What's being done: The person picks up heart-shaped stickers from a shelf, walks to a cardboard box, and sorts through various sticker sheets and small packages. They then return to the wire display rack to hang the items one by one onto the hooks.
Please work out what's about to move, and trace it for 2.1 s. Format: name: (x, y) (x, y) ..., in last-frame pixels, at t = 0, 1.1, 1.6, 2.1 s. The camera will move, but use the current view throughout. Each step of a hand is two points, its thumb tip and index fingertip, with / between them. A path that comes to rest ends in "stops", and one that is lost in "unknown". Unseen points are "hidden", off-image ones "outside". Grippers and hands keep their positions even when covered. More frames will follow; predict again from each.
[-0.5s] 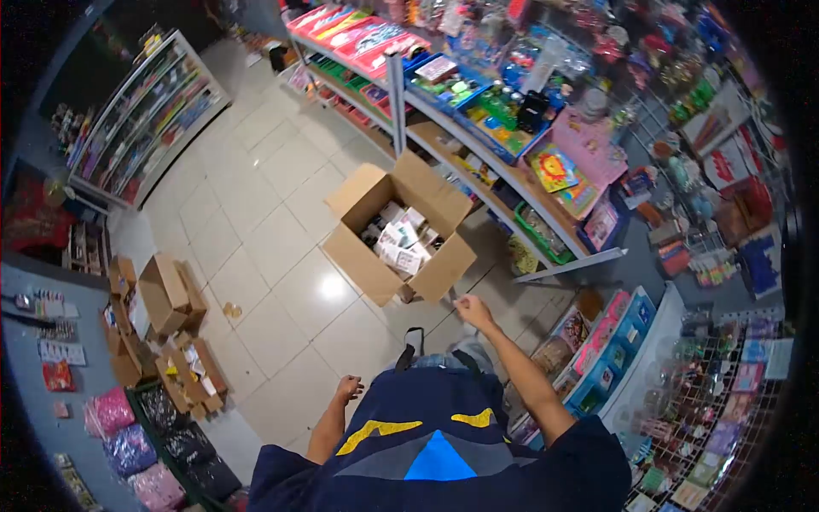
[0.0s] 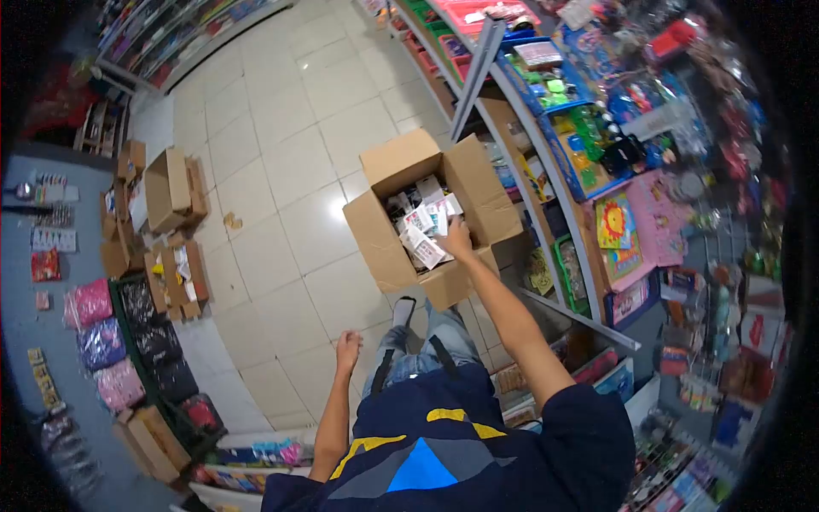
white sticker pack with blue and purple labels: (438, 214) (431, 246) (429, 240) (431, 230)
left hand: (358, 334)/(354, 329) (409, 265)/(387, 245) stops
right hand: (433, 236)/(450, 219) (442, 252)/(445, 234) (440, 237)/(445, 224) (441, 231)/(445, 212)

